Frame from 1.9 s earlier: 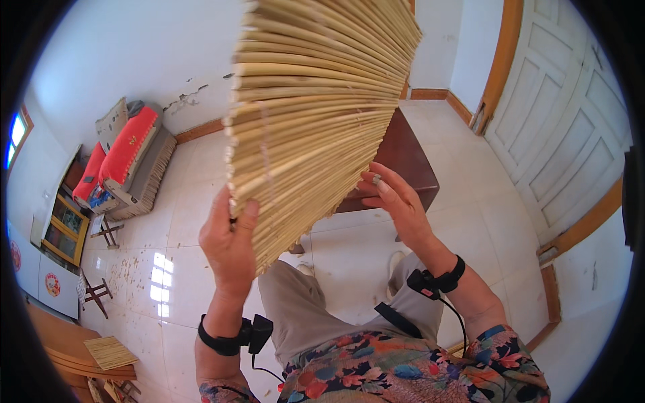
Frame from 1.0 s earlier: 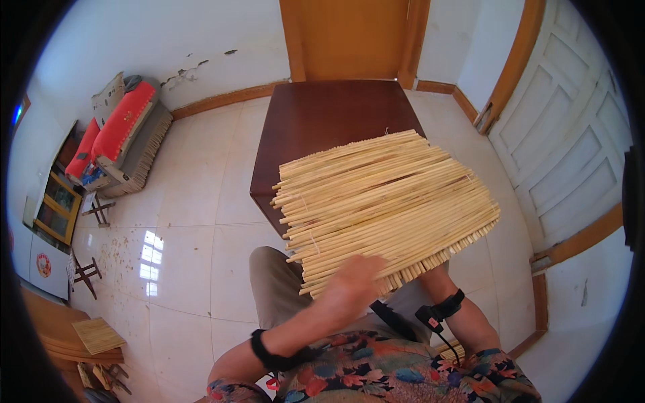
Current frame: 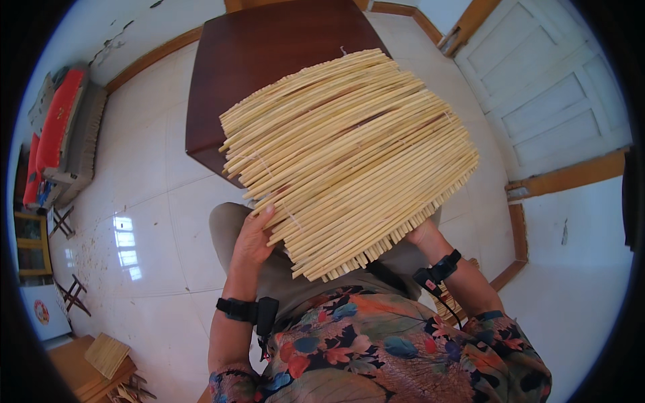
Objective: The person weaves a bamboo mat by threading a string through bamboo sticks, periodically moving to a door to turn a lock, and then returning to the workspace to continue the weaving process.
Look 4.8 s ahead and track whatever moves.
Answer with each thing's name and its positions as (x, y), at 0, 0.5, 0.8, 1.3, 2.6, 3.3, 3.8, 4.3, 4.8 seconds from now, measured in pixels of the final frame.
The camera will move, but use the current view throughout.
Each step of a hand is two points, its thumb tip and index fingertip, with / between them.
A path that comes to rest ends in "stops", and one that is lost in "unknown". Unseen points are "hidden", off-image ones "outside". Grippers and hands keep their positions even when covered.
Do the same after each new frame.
bamboo stick mat: (348, 159) (350, 164) (347, 160) (332, 155) (330, 161) (331, 155) (332, 150) (329, 149) (332, 142)
left hand: (270, 205)/(279, 195) (274, 213)/(276, 197) (271, 223)/(271, 205) (280, 224)/(282, 210) (300, 236)/(299, 220) (314, 247)/(316, 230) (287, 243)/(297, 241) (204, 163)/(200, 160) (219, 175)/(226, 172)
right hand: (404, 191)/(387, 192) (411, 182)/(389, 182) (391, 176)/(372, 179) (402, 202)/(381, 203) (381, 230)/(364, 226) (382, 231)/(367, 227) (383, 229)/(370, 221) (393, 223)/(384, 213) (419, 195)/(411, 187)

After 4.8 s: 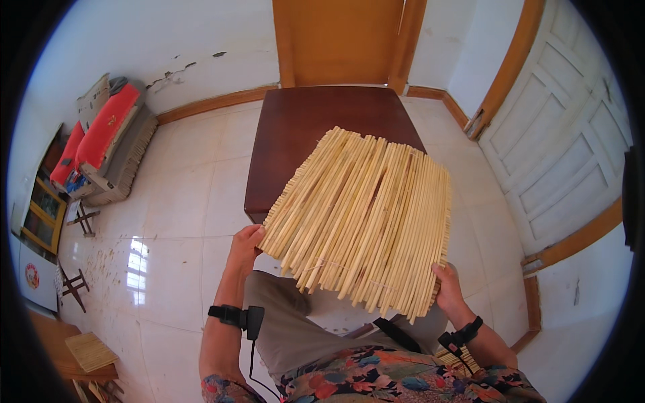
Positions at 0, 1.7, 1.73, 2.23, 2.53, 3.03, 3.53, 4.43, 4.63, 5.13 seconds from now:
bamboo stick mat: (363, 217) (386, 218) (388, 217) (390, 216) (370, 214) (339, 217) (367, 201) (371, 136) (373, 143) (360, 222)
thin white string: hidden hidden hidden hidden hidden hidden hidden (398, 141) (388, 174) (406, 245)
left hand: (262, 230)/(267, 230) (351, 306)/(363, 304) (354, 307)/(365, 306) (342, 256)/(351, 254) (333, 265)/(340, 257) (318, 306)/(314, 291) (348, 260)/(367, 239) (290, 216)/(291, 178) (285, 228)/(292, 194) (313, 293)/(328, 280)
right hand: (434, 265)/(428, 260) (392, 308)/(374, 302) (395, 307)/(376, 300) (393, 310)/(381, 299) (397, 307)/(383, 294) (400, 280)/(385, 268) (423, 249)/(393, 246) (403, 173)/(400, 152) (409, 166)/(414, 148) (421, 279)/(409, 284)

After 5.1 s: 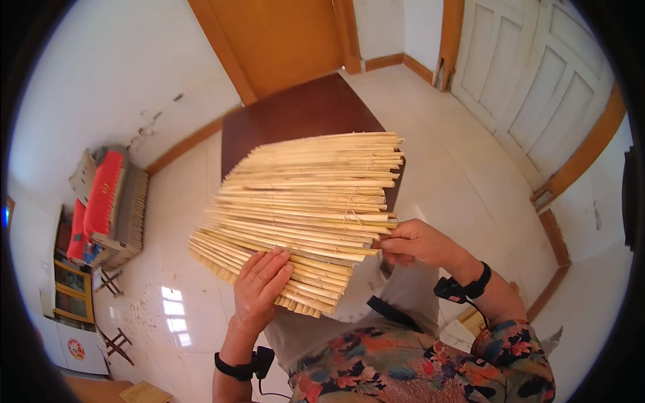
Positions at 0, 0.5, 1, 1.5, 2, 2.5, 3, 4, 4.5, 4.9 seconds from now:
bamboo stick mat: (302, 210) (304, 235) (301, 232) (305, 229) (306, 230) (304, 230) (303, 232) (294, 233) stops
thin white string: (358, 218) (377, 247) (375, 249) (387, 252) (387, 255) (390, 255) (389, 254) (388, 249) (390, 251) (393, 252)
left hand: (281, 282)/(288, 267) (295, 308)/(306, 296) (292, 310)/(302, 295) (287, 312)/(296, 296) (283, 313)/(291, 296) (283, 320)/(280, 295) (289, 321)/(278, 299) (291, 328)/(275, 309) (297, 323)/(284, 304) (295, 323)/(282, 304)
right hand: (383, 247)/(375, 255) (409, 239)/(402, 247) (414, 226)/(409, 234) (429, 232)/(429, 234) (428, 239)/(429, 240) (436, 235)/(436, 236) (438, 229)/(439, 230) (433, 219)/(433, 223) (440, 221)/(438, 223) (442, 223)/(441, 226)

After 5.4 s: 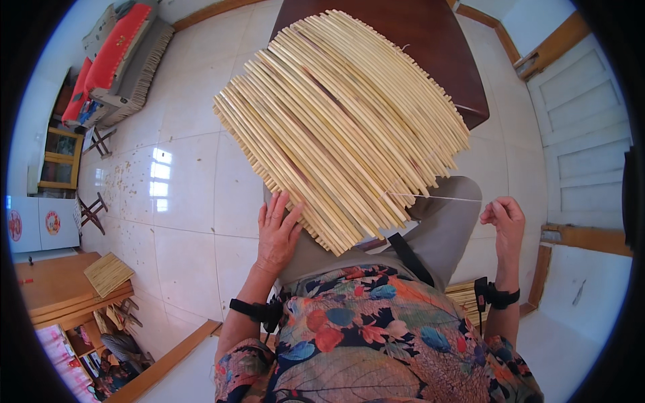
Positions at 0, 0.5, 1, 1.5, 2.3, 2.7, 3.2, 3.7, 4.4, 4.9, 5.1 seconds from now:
bamboo stick mat: (341, 126) (353, 126) (359, 120) (342, 115) (337, 117) (340, 118) (353, 124) (359, 126) (354, 124) stops
thin white string: (437, 197) (437, 204) (441, 223) (424, 236) (417, 233) (402, 231) hidden hidden hidden hidden hidden
left hand: (298, 228)/(301, 206) (312, 230)/(322, 206) (379, 215)/(391, 183) (383, 212)/(392, 185) (386, 212)/(395, 184) (383, 214)/(394, 186) (373, 211)/(385, 181) (371, 207)/(381, 172) (372, 206)/(381, 174) unknown
right hand: (497, 202)/(494, 204) (485, 215)/(485, 214) (469, 243)/(466, 241) (442, 239)/(442, 240) (432, 231)/(428, 234) (412, 231)/(409, 234) (405, 220)/(402, 201) (398, 195)/(385, 189) (393, 191)/(387, 185) (412, 179)/(396, 175) (408, 178)/(395, 176)

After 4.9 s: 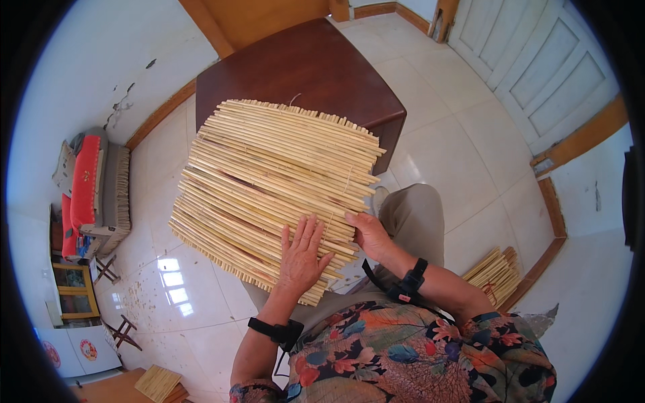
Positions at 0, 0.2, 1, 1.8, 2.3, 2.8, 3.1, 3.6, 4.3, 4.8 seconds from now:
right hand: (349, 214)/(338, 216) (348, 213)/(339, 216) (353, 207)/(340, 208) (350, 211)/(345, 202) (355, 208)/(348, 198) (359, 211)/(351, 201) (356, 213)/(348, 202) (352, 218)/(346, 211) (351, 222)/(345, 212) (359, 208)/(351, 199)

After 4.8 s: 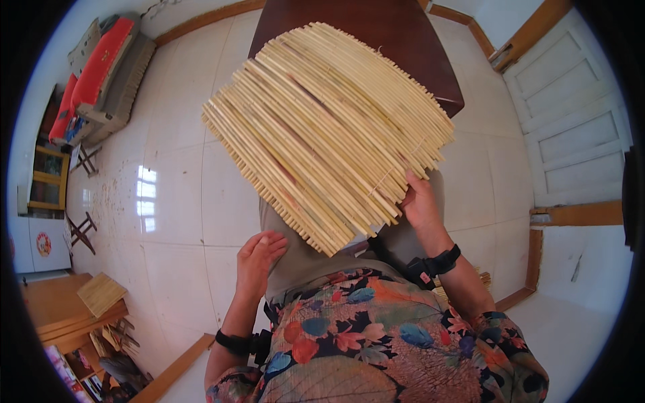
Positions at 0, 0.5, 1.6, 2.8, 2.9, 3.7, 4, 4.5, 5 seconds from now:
thin white string: hidden hidden hidden (414, 196) (415, 195) (441, 182) (416, 184) (398, 179) (384, 182)
left hand: (262, 236)/(268, 226) (278, 214)/(288, 205) (292, 205)/(298, 195) (284, 202)/(286, 190) (284, 202)/(286, 189) (280, 201)/(279, 189) (276, 203)/(275, 194) (308, 253)/(315, 251) (334, 253)/(339, 245)
right hand: (410, 171)/(401, 162) (421, 168)/(414, 158) (418, 168)/(410, 157) (447, 197)/(442, 193) (449, 194)/(444, 189) (483, 170)/(483, 156) (471, 154)/(466, 139) (446, 138)/(441, 137) (427, 135)/(427, 133)

